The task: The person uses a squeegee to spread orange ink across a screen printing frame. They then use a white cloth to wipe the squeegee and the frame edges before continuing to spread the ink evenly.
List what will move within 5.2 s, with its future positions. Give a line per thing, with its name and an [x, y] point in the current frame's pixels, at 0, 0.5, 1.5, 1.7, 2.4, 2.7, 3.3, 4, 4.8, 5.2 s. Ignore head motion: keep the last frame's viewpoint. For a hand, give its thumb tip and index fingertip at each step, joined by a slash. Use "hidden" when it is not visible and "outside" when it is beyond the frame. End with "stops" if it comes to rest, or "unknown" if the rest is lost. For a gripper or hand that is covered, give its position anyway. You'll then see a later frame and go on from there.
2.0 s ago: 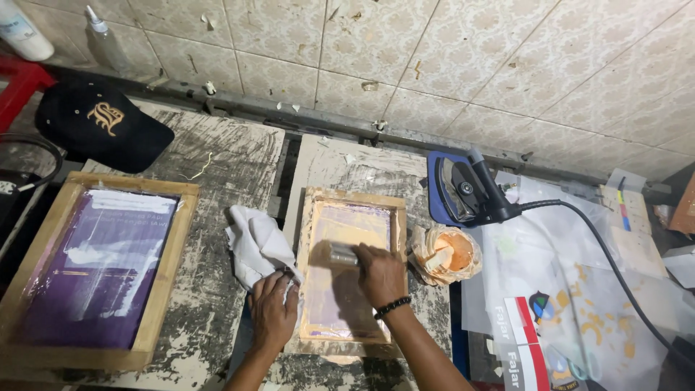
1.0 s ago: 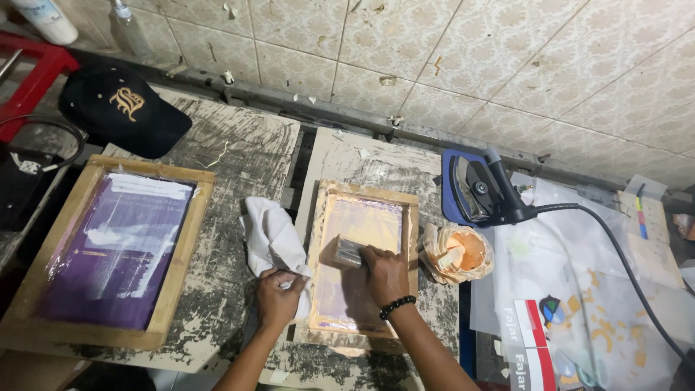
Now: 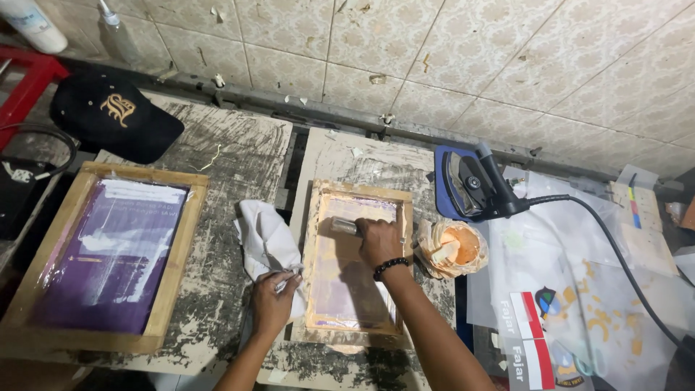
metal-handled squeegee: [356, 228] [356, 209] [352, 239] [353, 260] [351, 277] [359, 225] [359, 215] [360, 235] [360, 235] [354, 278]
right hand: [368, 235]/[357, 227] [370, 217]/[360, 216] [363, 257]/[354, 231] [365, 264]/[355, 257] [366, 281]/[356, 273] [368, 229]/[362, 224] [374, 224]/[361, 221] [367, 242]/[360, 235] [373, 242]/[362, 235] [373, 293]/[369, 279]

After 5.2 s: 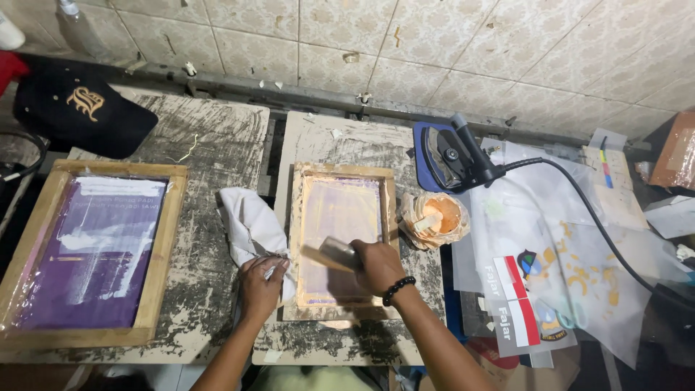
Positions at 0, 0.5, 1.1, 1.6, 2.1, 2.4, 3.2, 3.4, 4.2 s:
metal-handled squeegee: [339, 256] [375, 252] [381, 255] [381, 255] [385, 242] [390, 235] [377, 255] [377, 255] [361, 236]
white cloth: [253, 229] [252, 229] [251, 232] [251, 233] [251, 225] [251, 222] [252, 230] [250, 231] [220, 190]
wooden printing screen with orange ink: [341, 241] [341, 241] [341, 241] [340, 242] [340, 231] [341, 227] [338, 238] stops
left hand: [286, 263]/[284, 266] [281, 274]/[275, 257] [284, 276]/[279, 270] [283, 274]/[278, 273] [281, 251]/[274, 248] [281, 242]/[272, 237] [283, 270]/[276, 264] [272, 266]/[268, 262] [251, 230]/[229, 209]
right hand: [359, 270]/[354, 257] [375, 252]/[388, 255] [392, 282]/[404, 282] [392, 281]/[408, 283] [399, 266]/[411, 272] [401, 256]/[402, 259] [384, 296]/[390, 289] [386, 284]/[405, 274] [366, 256]/[377, 244]

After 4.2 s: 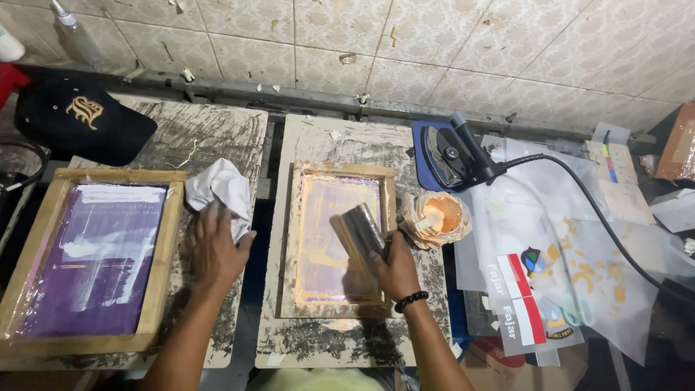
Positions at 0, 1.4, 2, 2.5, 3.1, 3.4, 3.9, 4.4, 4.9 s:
metal-handled squeegee: [363, 235] [377, 246] [379, 243] [379, 243] [379, 243] [379, 243] [379, 243] [379, 243] [369, 244]
white cloth: [220, 193] [218, 208] stops
left hand: [252, 232]/[229, 212] [274, 278]/[278, 265] [278, 291]/[286, 287] [273, 264]/[273, 255] [274, 270]/[281, 267] [275, 277]/[280, 267] [279, 280]/[282, 278] [277, 282]/[278, 286] [279, 280]/[280, 274]
right hand: [368, 255]/[379, 242] [383, 258]/[405, 245] [401, 296]/[413, 274] [405, 295]/[413, 278] [405, 295]/[412, 278] [402, 297]/[409, 279] [394, 302]/[406, 284] [413, 287]/[410, 272] [378, 258]/[394, 252]

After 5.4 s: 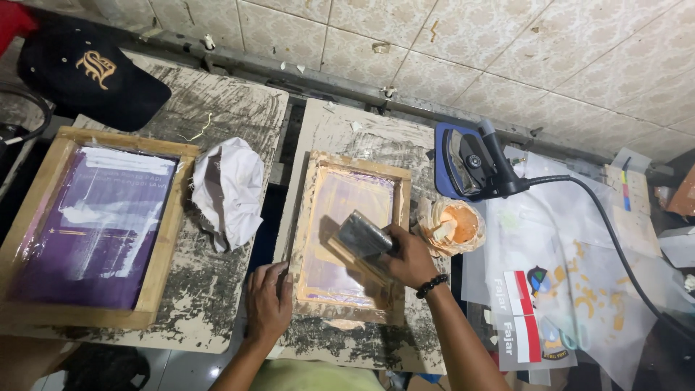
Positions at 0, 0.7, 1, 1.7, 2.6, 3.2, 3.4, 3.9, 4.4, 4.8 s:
metal-handled squeegee: [366, 241] [347, 247] [347, 215] [359, 197] [350, 193] [352, 203] [348, 229] [357, 191] [361, 228] [355, 232]
right hand: [382, 255]/[379, 244] [372, 260]/[359, 240] [373, 231]/[363, 209] [387, 216]/[387, 195] [375, 200]/[358, 191] [366, 211]/[357, 198] [361, 240]/[351, 226] [378, 202]/[366, 193] [376, 235]/[365, 226] [369, 235]/[359, 228]

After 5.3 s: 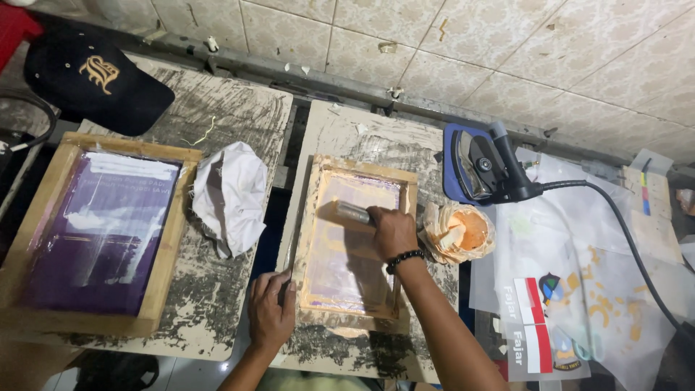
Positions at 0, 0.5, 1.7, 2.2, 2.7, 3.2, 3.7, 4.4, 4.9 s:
metal-handled squeegee: [359, 214] [365, 198] [355, 217] [362, 194] [354, 256] [357, 188] [344, 254] [355, 245] [361, 209]
right hand: [376, 219]/[368, 217] [386, 207]/[374, 199] [368, 224]/[361, 209] [391, 204]/[374, 201] [372, 263]/[362, 255] [379, 196]/[368, 192] [360, 258]/[347, 248] [372, 246]/[361, 242] [377, 219]/[373, 212]

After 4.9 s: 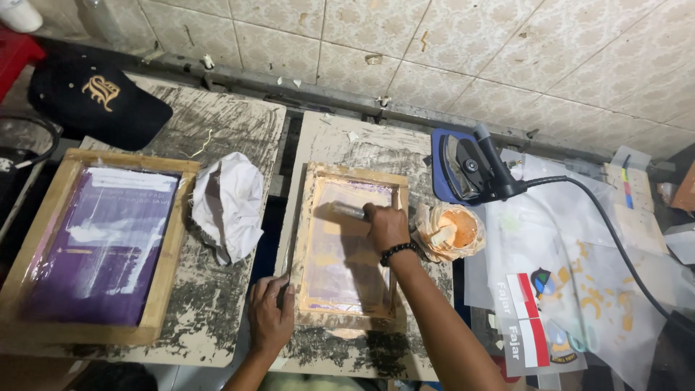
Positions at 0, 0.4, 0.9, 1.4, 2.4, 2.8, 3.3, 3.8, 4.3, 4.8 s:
metal-handled squeegee: [355, 213] [346, 262] [357, 196] [340, 237] [349, 233] [354, 200] [347, 249] [347, 218] [354, 194] [352, 192]
right hand: [371, 222]/[367, 216] [363, 273]/[357, 263] [382, 210]/[370, 206] [357, 239]/[348, 236] [355, 255]/[353, 227] [379, 215]/[366, 208] [363, 258]/[356, 251] [359, 222]/[352, 214] [374, 200]/[364, 198] [352, 199]/[363, 195]

